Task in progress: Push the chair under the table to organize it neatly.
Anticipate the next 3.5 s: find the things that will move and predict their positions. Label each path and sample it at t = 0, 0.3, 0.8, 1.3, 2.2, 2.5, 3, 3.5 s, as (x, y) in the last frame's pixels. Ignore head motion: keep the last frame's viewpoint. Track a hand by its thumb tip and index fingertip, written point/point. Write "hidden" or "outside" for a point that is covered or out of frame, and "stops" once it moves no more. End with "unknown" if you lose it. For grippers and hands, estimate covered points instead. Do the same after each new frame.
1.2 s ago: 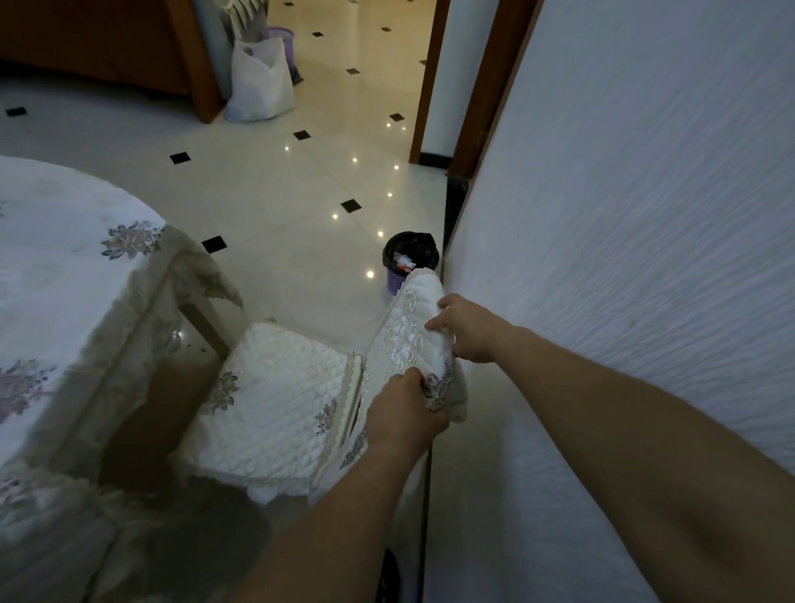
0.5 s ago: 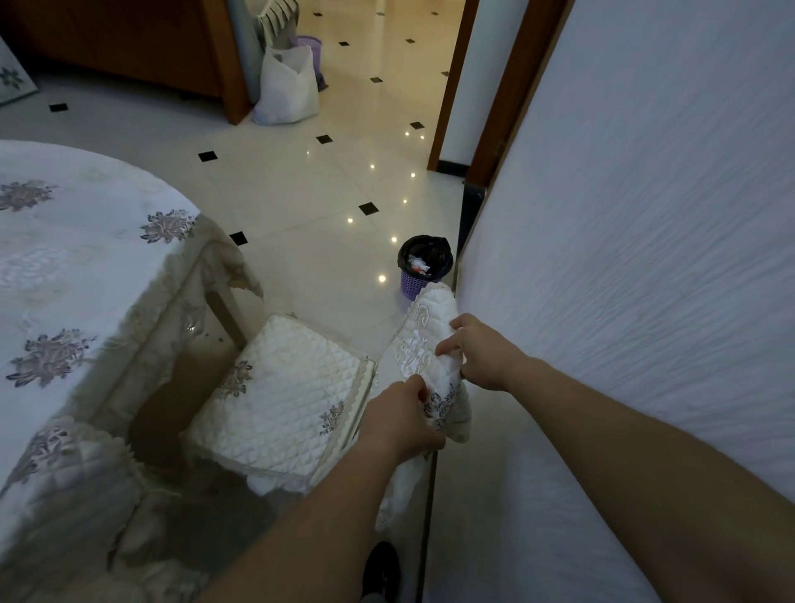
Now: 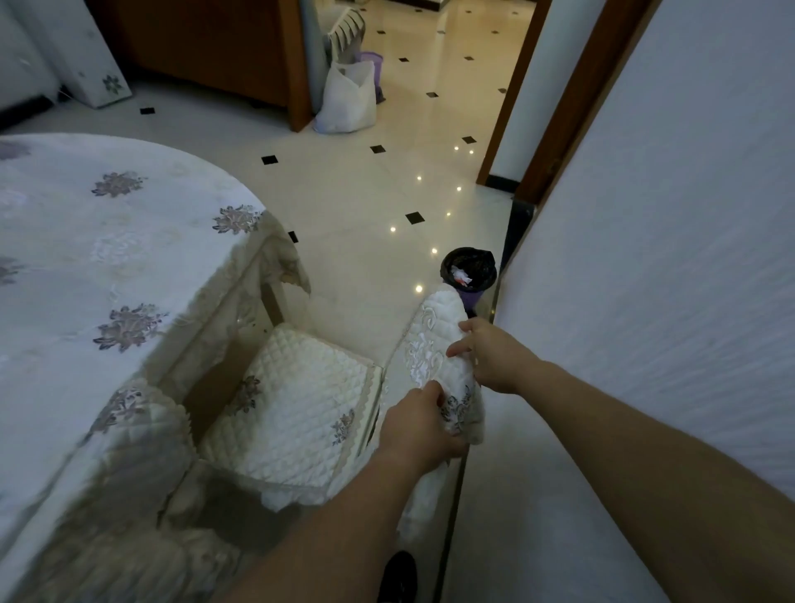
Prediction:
chair with white quilted floral cover: (375, 404) (374, 392) (364, 362) (324, 316) (271, 271) (250, 261) (227, 262) (225, 281)
left hand: (465, 445)/(445, 404) (464, 420)/(446, 382) (432, 377)/(423, 351) (362, 350)/(343, 331) (263, 303)/(255, 285) (238, 295)/(231, 277) (201, 297)/(200, 276) (195, 300)/(196, 281)
right hand: (475, 368)/(447, 352) (473, 350)/(446, 335) (450, 318)/(422, 306) (376, 296)/(355, 283) (291, 255)/(271, 245) (270, 244)/(250, 237) (239, 248)/(234, 245) (235, 258)/(228, 250)

